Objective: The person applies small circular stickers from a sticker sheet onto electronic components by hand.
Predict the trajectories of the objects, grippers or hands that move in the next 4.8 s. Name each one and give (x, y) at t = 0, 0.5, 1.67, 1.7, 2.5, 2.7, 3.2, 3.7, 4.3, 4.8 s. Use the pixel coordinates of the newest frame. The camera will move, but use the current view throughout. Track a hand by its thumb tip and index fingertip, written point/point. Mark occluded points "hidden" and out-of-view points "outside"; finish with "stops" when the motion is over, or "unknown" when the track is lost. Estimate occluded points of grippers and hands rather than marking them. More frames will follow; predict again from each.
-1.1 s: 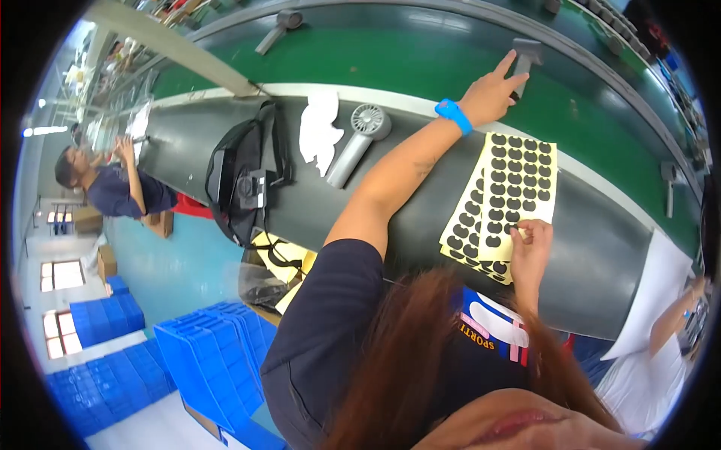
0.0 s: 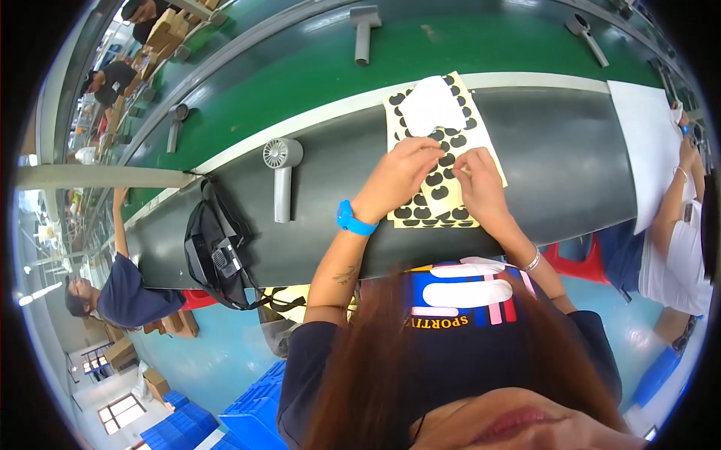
gray handheld fan: (364, 30) (364, 30) (308, 28) (307, 29) outside hidden outside outside (408, 9) (385, 18)
black round sticker: (449, 172) (466, 183) (506, 148) (506, 147) (512, 148) (499, 118) outside (429, 5) (369, 6) (446, 10)
left hand: (430, 160)/(436, 151) (432, 163)/(439, 158) (328, 33)/(313, 24) (327, 33)/(312, 23) (353, 25)/outside (402, 44)/(339, 9) (465, 75)/(437, 32) (446, 60)/(447, 58) (330, 18)/outside (322, 17)/(318, 5)
right hand: (458, 170)/(461, 165) (471, 183)/(474, 179) (510, 157)/(515, 150) (511, 157)/(515, 150) (512, 158)/(523, 144) (501, 122)/(543, 86) (416, 73)/(429, 12) (425, 81)/(431, 13) (417, 39)/(377, 14) (507, 43)/(526, 17)

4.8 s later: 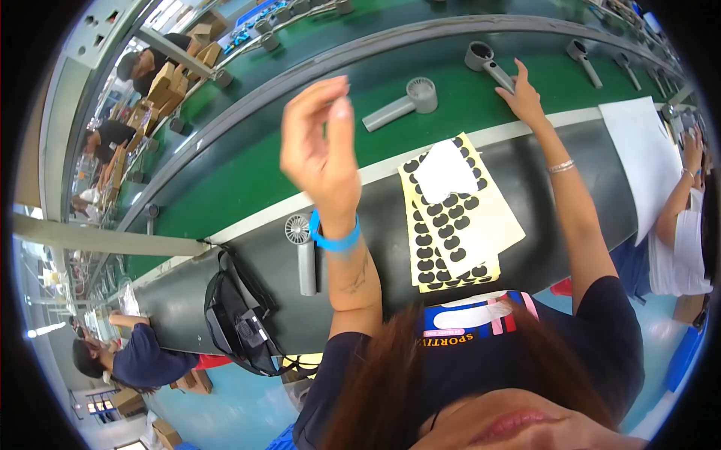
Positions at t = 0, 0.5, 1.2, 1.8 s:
gray handheld fan: (406, 102) (365, 90) (359, 128) (359, 128)
gray handheld fan: (491, 66) (489, 70) (500, 235) (452, 256)
black round sticker: (445, 69) (512, 76) (522, 148) (479, 247)
left hand: (343, 103)/(337, 88) (375, 111)/(356, 105) (477, 232)/(472, 176) (451, 256)/(444, 237)
right hand: (499, 89)/(515, 59) (507, 90)/(515, 81) (471, 224)/(521, 151) (490, 248)/(494, 231)

